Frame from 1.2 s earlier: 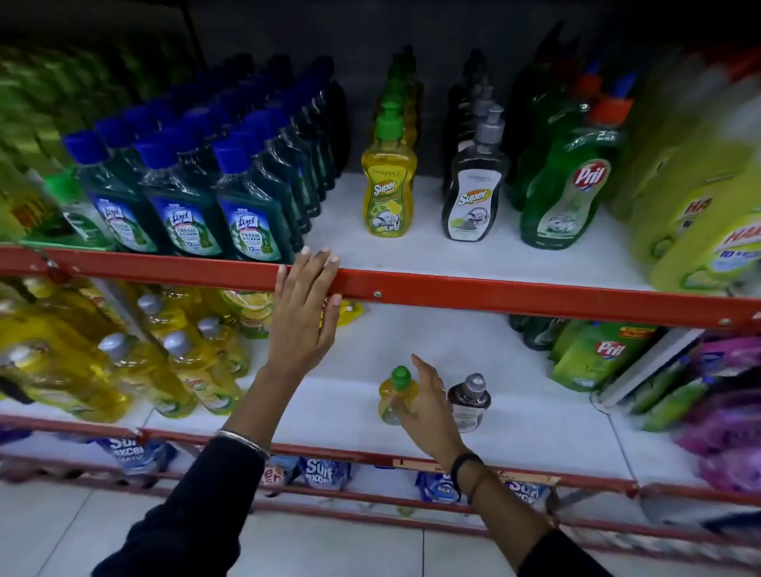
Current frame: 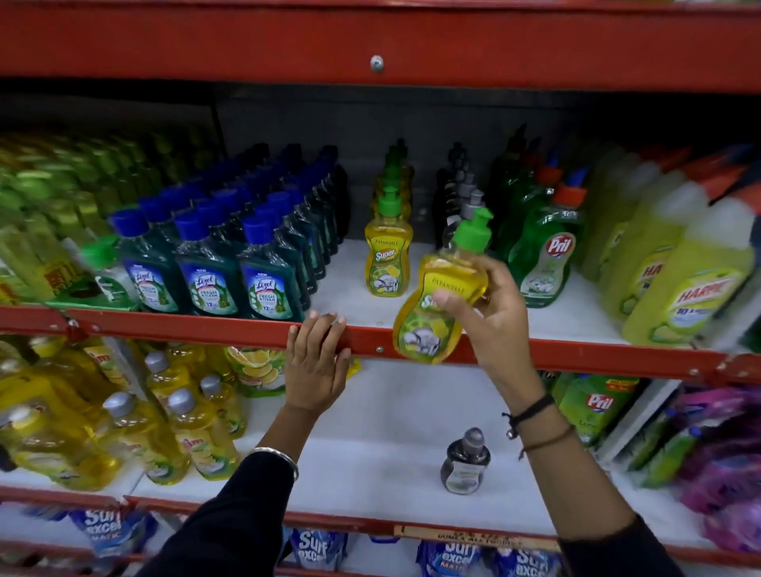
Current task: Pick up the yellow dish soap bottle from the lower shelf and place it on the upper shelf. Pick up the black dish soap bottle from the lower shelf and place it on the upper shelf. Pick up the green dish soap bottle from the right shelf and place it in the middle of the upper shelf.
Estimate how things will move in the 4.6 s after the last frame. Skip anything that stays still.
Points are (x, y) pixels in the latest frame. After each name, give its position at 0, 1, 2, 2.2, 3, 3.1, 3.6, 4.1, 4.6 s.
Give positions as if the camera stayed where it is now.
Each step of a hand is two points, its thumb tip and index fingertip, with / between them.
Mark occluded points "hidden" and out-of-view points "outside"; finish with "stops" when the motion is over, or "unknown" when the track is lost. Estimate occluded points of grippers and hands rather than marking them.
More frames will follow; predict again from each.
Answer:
yellow dish soap bottle with green cap: (440, 300) (388, 274) stops
black dish soap bottle with grey cap: (466, 465) (466, 465) (468, 455) (475, 424) (472, 274) (471, 277) stops
left hand: (343, 338)/(334, 309) (346, 339)/(336, 311) (346, 339)/(333, 313) (344, 339)/(333, 313) (345, 339)/(334, 314) (345, 340)/(333, 314) (424, 334)/(425, 298) (451, 304)/(445, 260) (451, 303)/(444, 260)
right hand: (437, 294)/(458, 258) (436, 314)/(453, 290) (462, 471)/(470, 439) (467, 436)/(481, 402) (464, 275)/(481, 255) (462, 279)/(478, 257) (549, 287)/(557, 266) outside outside

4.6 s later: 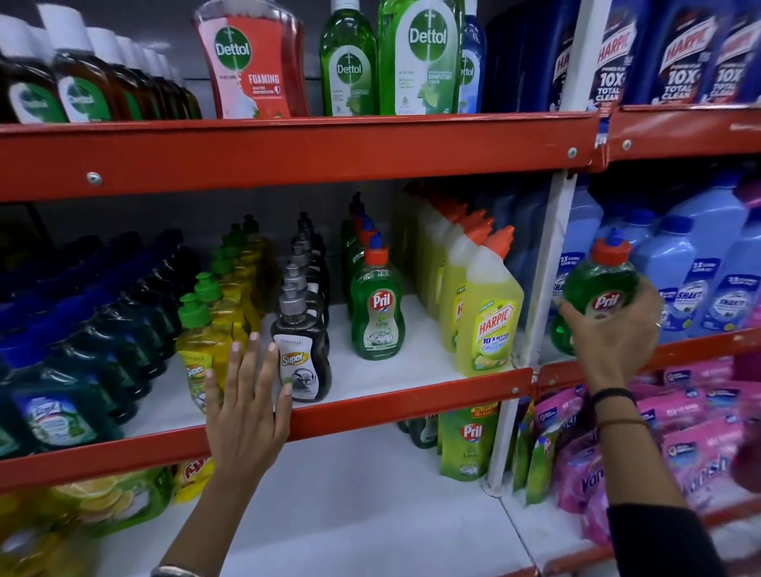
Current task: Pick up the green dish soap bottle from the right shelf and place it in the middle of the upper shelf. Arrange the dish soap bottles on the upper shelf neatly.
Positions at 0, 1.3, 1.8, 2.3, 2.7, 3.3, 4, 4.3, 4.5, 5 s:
yellow dish soap bottle with green cap: (204, 355) (204, 355) (204, 355) (204, 355) (204, 355) (204, 355) (204, 355) (204, 355) (197, 367) (166, 376)
green Pril dish soap bottle: (598, 297) (386, 329) stops
left hand: (281, 379)/(263, 337) (288, 383)/(280, 348) (348, 337)/(355, 311) (342, 343)/(358, 318) (251, 347)/(264, 317) (231, 353)/(265, 321) (148, 392)/(187, 349) (81, 370)/(173, 332) (60, 380)/(174, 340) (45, 380)/(165, 342)
right hand: (559, 296)/(634, 277) (346, 327)/(413, 300) (444, 323)/(406, 320) (441, 329)/(408, 322) (338, 377)/(331, 345) (338, 352)/(318, 334) (307, 391)/(298, 367) (217, 372)/(229, 348) (229, 356)/(233, 348) (248, 351)/(229, 349)

